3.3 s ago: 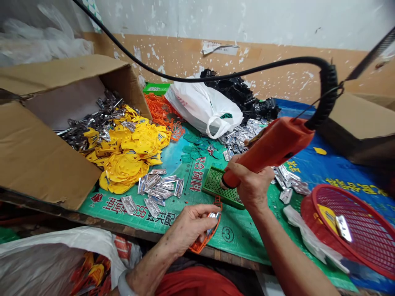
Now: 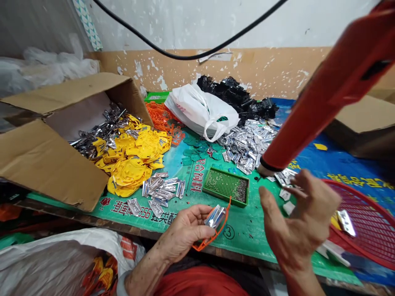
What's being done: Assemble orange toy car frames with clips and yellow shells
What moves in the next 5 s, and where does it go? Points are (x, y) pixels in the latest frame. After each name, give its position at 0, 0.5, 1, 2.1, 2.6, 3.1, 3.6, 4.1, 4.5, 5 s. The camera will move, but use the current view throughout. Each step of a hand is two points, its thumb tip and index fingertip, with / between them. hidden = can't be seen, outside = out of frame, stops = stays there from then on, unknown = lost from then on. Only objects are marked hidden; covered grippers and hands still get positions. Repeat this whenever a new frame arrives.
orange toy car frame: (215, 229) (216, 207) (215, 204) (160, 229) (170, 232) (177, 211) (188, 208) (204, 206) (206, 208) (210, 209)
silver clip: hidden hidden hidden hidden hidden (193, 206) (199, 214) (206, 216) (207, 217) (213, 224)
left hand: (218, 232)/(217, 214) (212, 230)/(226, 229) (230, 246)/(225, 230) (153, 207)/(168, 206) (158, 217)/(167, 203) (171, 206)/(172, 205) (185, 203)/(188, 200) (192, 219)/(194, 199) (208, 223)/(215, 215) (210, 227)/(216, 216)
right hand: (259, 190)/(295, 167) (226, 212)/(219, 210) (218, 207)/(214, 206) (177, 196)/(179, 192) (174, 196)/(175, 190) (191, 204)/(193, 206) (201, 215)/(203, 204) (211, 215)/(210, 218) (217, 216)/(213, 210) (225, 225)/(224, 228)

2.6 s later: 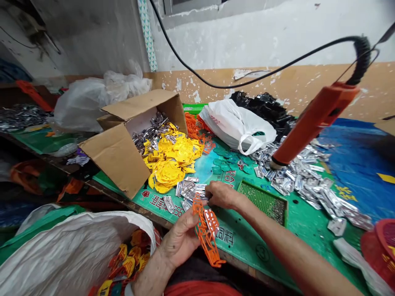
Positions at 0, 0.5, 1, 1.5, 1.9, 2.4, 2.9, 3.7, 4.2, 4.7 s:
orange toy car frame: (208, 233) (215, 215) (227, 215) (242, 216) (243, 219) (249, 221) (259, 228) (257, 230) (263, 232) (264, 237)
silver clip: hidden (234, 214) (239, 222) (245, 227) (245, 228) (253, 237) hidden hidden hidden hidden
left hand: (199, 216)/(204, 206) (211, 209)/(210, 208) (224, 209)/(224, 207) (231, 227)/(235, 207) (244, 235)/(252, 229) (248, 240)/(256, 230) (247, 248)/(264, 245) (249, 250)/(265, 245) (247, 249)/(257, 253) (247, 254)/(259, 256)
right hand: (205, 201)/(205, 196) (233, 210)/(232, 214) (243, 224)/(242, 214) (248, 227)/(247, 230) (257, 230)/(253, 222) (267, 241)/(267, 244) (276, 258)/(275, 259) (278, 253)/(270, 249) (276, 258)/(271, 254) (274, 264)/(269, 261)

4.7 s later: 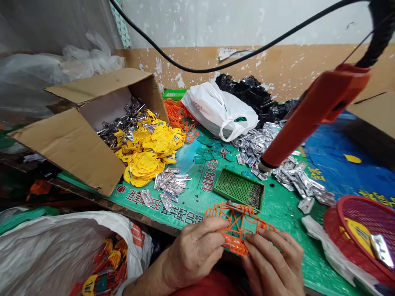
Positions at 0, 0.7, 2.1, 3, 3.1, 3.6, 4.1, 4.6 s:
orange electric screwdriver: (312, 113) (312, 113) (312, 113) (295, 107) (282, 121) (277, 146) (272, 147) (298, 138)
orange toy car frame: (236, 224) (230, 223) (219, 257) (217, 221) (217, 220) (217, 222) (218, 221) (217, 227)
silver clip: hidden hidden (223, 243) (218, 216) (217, 214) (219, 215) (219, 213) (221, 215)
left hand: (218, 243)/(228, 245) (218, 241)/(225, 244) (225, 260)/(217, 269) (219, 223)/(212, 231) (217, 222)/(212, 230) (219, 222)/(215, 229) (219, 220)/(215, 227) (220, 224)/(218, 229)
right hand: (244, 248)/(239, 247) (242, 247)/(238, 246) (228, 243)/(229, 249) (252, 135)/(261, 123) (241, 147)/(250, 140) (236, 161)/(242, 160) (235, 163)/(239, 162) (245, 158)/(251, 158)

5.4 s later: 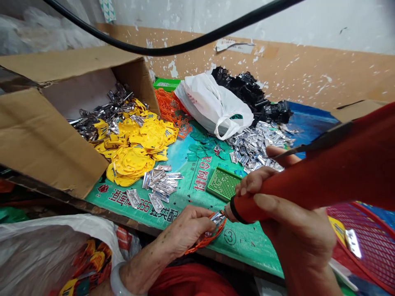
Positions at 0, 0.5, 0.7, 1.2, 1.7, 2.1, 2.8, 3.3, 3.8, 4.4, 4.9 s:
orange electric screwdriver: (318, 173) (315, 176) (316, 176) (336, 172) (285, 148) (277, 151) (287, 149) (301, 198) (292, 215) (292, 216) (294, 213)
orange toy car frame: (209, 235) (209, 236) (209, 235) (211, 234) (213, 227) (214, 226) (224, 220) (220, 222) (220, 218) (222, 217) (223, 217)
left hand: (217, 228)/(216, 234) (218, 230)/(215, 235) (218, 230)/(212, 234) (216, 230)/(213, 236) (213, 225)/(212, 232) (216, 225)/(218, 226) (220, 228)/(227, 225) (223, 240)/(224, 208) (223, 238)/(229, 222) (225, 237)/(232, 223) (228, 237)/(232, 222)
right hand: (253, 193)/(271, 150) (247, 196)/(265, 154) (241, 202)/(252, 170) (256, 193)/(273, 153) (238, 161)/(244, 162) (233, 163)/(239, 164) (240, 161)/(246, 162) (303, 196)/(309, 144) (278, 230)/(286, 171) (262, 231)/(276, 172) (263, 229)/(277, 170)

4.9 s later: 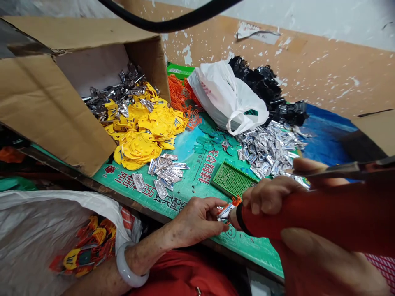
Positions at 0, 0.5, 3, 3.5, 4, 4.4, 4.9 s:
orange electric screwdriver: (321, 214) (322, 210) (350, 71) stops
orange toy car frame: (228, 210) (229, 212) (197, 173) (181, 185) (170, 174) (179, 170) (210, 175)
teal plastic roof piece: hidden hidden (205, 178) (183, 188) (172, 174) hidden hidden
yellow toy car shell: hidden hidden hidden hidden hidden (186, 155) (219, 178)
left hand: (231, 230)/(236, 217) (228, 230)/(234, 224) (198, 168)/(204, 161) (174, 171)/(181, 169) (166, 159)/(173, 158) (175, 152)/(183, 150) (224, 183)/(227, 170)
right hand: (286, 226)/(308, 167) (264, 222)/(271, 191) (205, 183)/(204, 161) (183, 119)/(187, 118) (184, 118)/(187, 114) (200, 173)/(190, 165) (214, 190)/(225, 168)

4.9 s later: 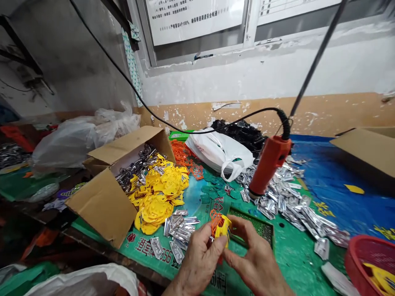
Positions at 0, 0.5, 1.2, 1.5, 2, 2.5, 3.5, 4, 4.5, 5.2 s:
orange toy car frame: (215, 229) (229, 229) (229, 232) (225, 232) (227, 234) (227, 233) (229, 236) (229, 235) (236, 265) outside
yellow toy car shell: (223, 230) (251, 239) (254, 239) (253, 239) (252, 243) (252, 242) (252, 244) (252, 244) (247, 247) (248, 251)
left hand: (225, 235)/(228, 221) (227, 252)/(242, 224) (239, 260)/(254, 237) (240, 262)/(251, 240) (236, 264)/(250, 242) (235, 260)/(249, 242) (236, 261)/(252, 243) (235, 260)/(255, 241) (240, 276)/(258, 276) (249, 280)/(257, 262)
right hand: (220, 243)/(225, 219) (247, 261)/(249, 219) (249, 266)/(254, 223) (249, 267)/(254, 224) (245, 268)/(256, 228) (244, 269)/(255, 228) (243, 270)/(254, 231) (243, 267)/(255, 229) (241, 260)/(241, 223) (243, 235)/(245, 243)

